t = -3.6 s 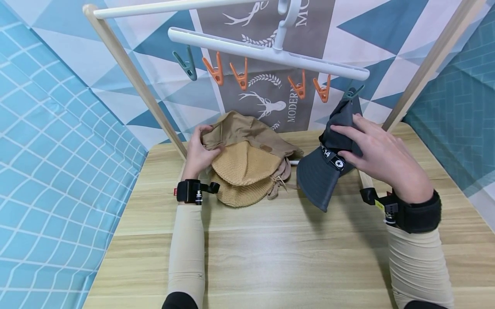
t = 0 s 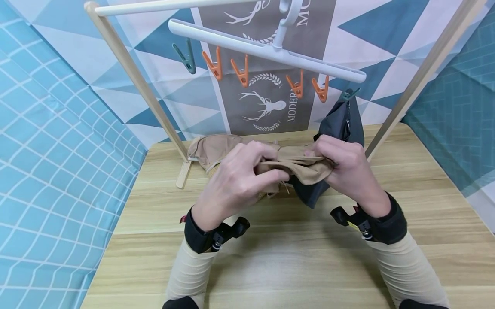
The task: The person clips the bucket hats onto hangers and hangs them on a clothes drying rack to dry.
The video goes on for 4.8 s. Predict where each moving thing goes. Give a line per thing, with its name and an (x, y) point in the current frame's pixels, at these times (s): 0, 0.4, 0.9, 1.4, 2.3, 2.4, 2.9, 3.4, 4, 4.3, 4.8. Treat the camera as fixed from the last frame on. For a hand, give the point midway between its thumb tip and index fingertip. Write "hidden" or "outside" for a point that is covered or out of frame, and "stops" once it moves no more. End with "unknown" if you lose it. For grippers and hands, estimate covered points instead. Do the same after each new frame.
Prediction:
tan woven bucket hat: (295, 165) (280, 143) (282, 140) (278, 138) (283, 157) (283, 158) (292, 144) (297, 132) (268, 126) (263, 122) (281, 140)
left hand: (280, 174) (255, 145) (235, 131) (232, 134) (255, 153) (257, 155) (248, 138) (238, 131) (210, 118) (207, 118) (230, 127)
right hand: (305, 159) (323, 146) (338, 144) (321, 141) (311, 148) (312, 151) (336, 132) (355, 123) (359, 118) (357, 119) (315, 145)

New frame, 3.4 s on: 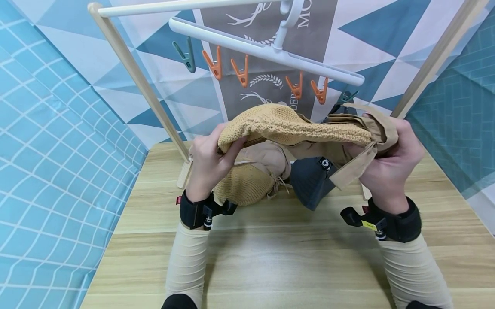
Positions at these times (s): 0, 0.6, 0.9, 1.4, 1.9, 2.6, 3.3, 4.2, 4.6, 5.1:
tan woven bucket hat: (298, 133) (269, 127) (264, 123) (282, 141) (294, 131) (291, 136) (291, 140) (242, 125) (241, 136) (243, 140)
left hand: (239, 131) (212, 119) (209, 119) (231, 128) (233, 130) (233, 136) (229, 136) (185, 122) (195, 123) (198, 129)
right hand: (355, 124) (359, 119) (357, 121) (315, 146) (340, 129) (334, 133) (337, 129) (362, 112) (365, 111) (374, 108)

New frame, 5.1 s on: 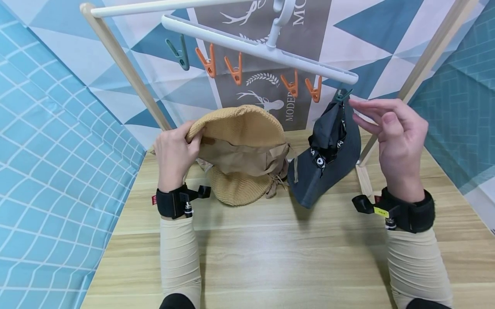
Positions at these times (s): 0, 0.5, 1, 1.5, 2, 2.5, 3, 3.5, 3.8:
right hand: (368, 105) (401, 88) (403, 84) (404, 80) (398, 84) (355, 73) (344, 74) (356, 67) (355, 78)

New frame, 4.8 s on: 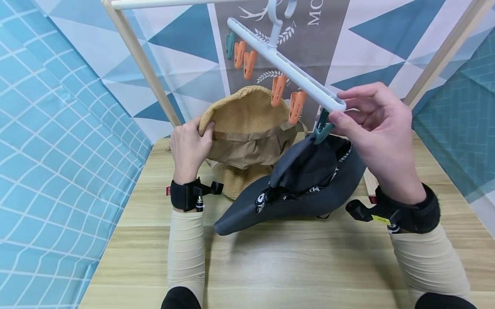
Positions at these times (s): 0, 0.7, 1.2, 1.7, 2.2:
dark grey bucket hat: (303, 185) (303, 178) (305, 177) stops
right hand: (334, 104) (323, 109) (332, 89) (321, 68) (301, 69)

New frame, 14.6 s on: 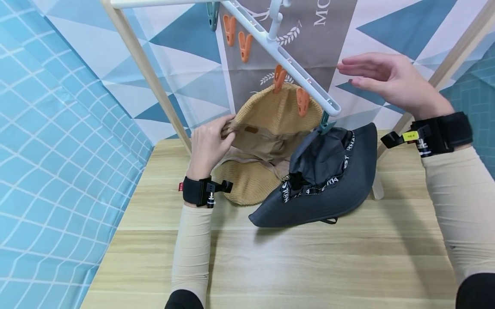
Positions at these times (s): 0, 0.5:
right hand: (347, 72) (359, 85)

